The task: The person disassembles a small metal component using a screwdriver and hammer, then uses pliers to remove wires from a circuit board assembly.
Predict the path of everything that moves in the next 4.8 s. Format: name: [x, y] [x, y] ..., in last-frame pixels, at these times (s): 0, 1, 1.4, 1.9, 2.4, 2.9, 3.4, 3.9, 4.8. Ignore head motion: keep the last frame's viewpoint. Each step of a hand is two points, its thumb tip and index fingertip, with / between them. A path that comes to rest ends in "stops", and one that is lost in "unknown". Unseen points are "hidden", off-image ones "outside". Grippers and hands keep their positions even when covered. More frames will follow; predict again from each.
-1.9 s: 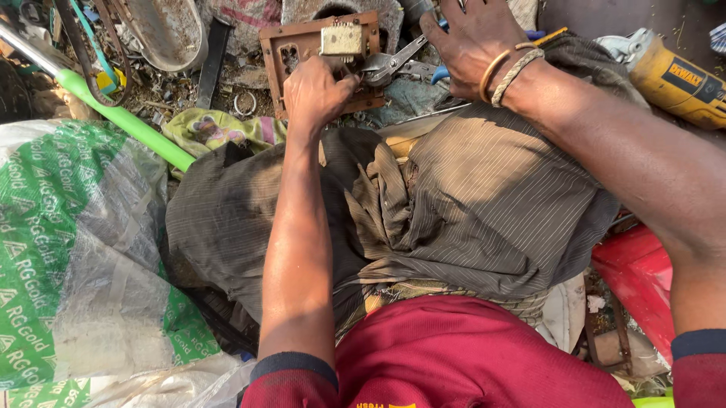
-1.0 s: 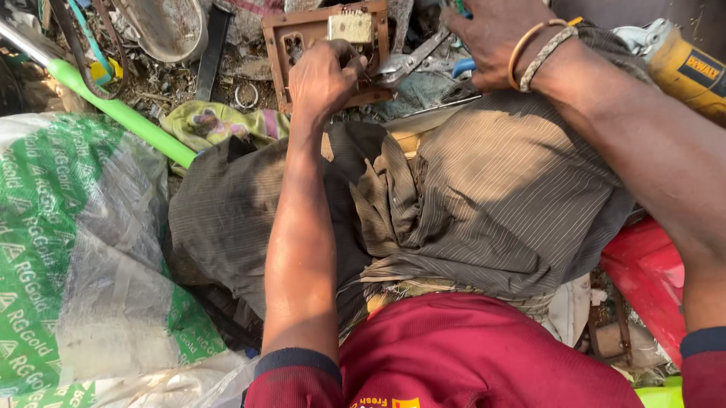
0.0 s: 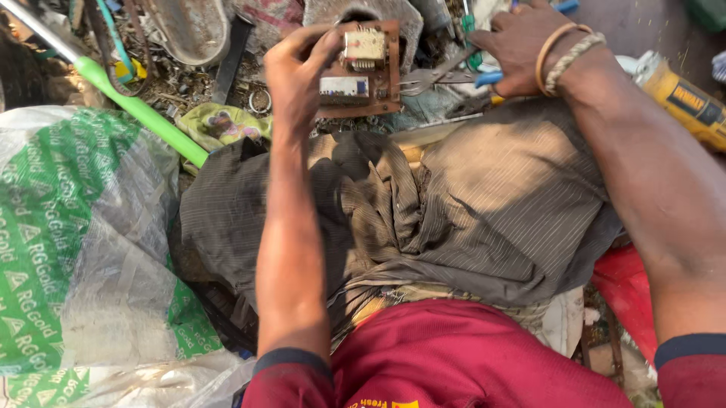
brown circuit board assembly with transformer: [346, 70] [346, 70] [346, 70] [346, 70] [346, 70] [346, 70] [353, 62] [336, 49] [347, 13]
blue-handled pliers: [456, 70] [518, 9] [511, 16] [527, 25] [495, 40] [501, 22] stops
left hand: [333, 50]/[335, 42] outside outside [142, 288]/[143, 277] [431, 165]/[428, 147] [329, 56]/[311, 37] [315, 69]/[307, 67] [299, 52]/[292, 48] [336, 49]/outside
right hand: [503, 90]/[477, 36] [520, 51]/outside [513, 50]/[529, 2] [508, 53]/[541, 10] [485, 69]/[503, 53] [395, 89]/[404, 59] [371, 114]/[364, 103] [358, 101]/[351, 87] [357, 24]/[365, 36]

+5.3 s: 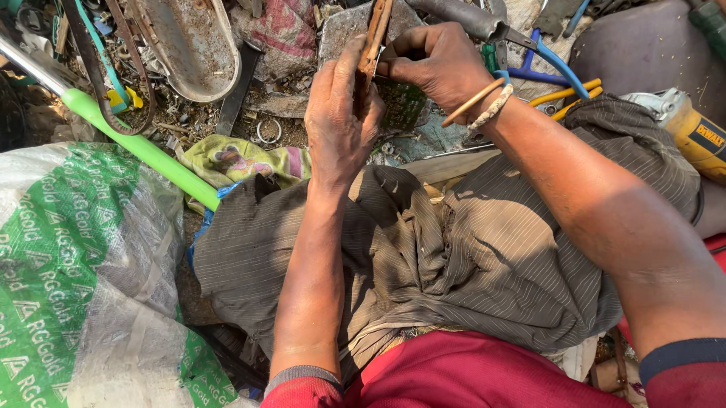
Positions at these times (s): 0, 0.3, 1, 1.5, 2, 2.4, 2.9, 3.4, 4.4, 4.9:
brown circuit board assembly with transformer: [377, 59] [377, 58] [377, 58] [376, 54] [377, 51] [375, 48] [379, 48] [380, 49] [378, 46] [374, 41]
left hand: [369, 90]/[357, 36] [371, 93]/[361, 36] [372, 91]/[360, 32] [376, 97]/[361, 34] stops

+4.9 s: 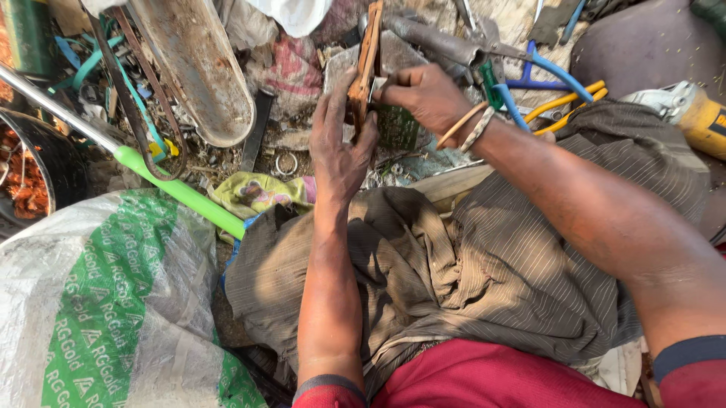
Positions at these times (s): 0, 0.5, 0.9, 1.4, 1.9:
brown circuit board assembly with transformer: [368, 77] [362, 79] [361, 75] [364, 93] [368, 84]
left hand: [374, 123]/[352, 74] [371, 118]/[352, 80] [367, 114]/[350, 87] [334, 97]/[344, 83] [375, 118]/[349, 75]
right hand: [378, 100]/[381, 102] [369, 93]/[364, 93] [368, 92]/[367, 92] [368, 93]/[364, 87] [377, 88]/[377, 92]

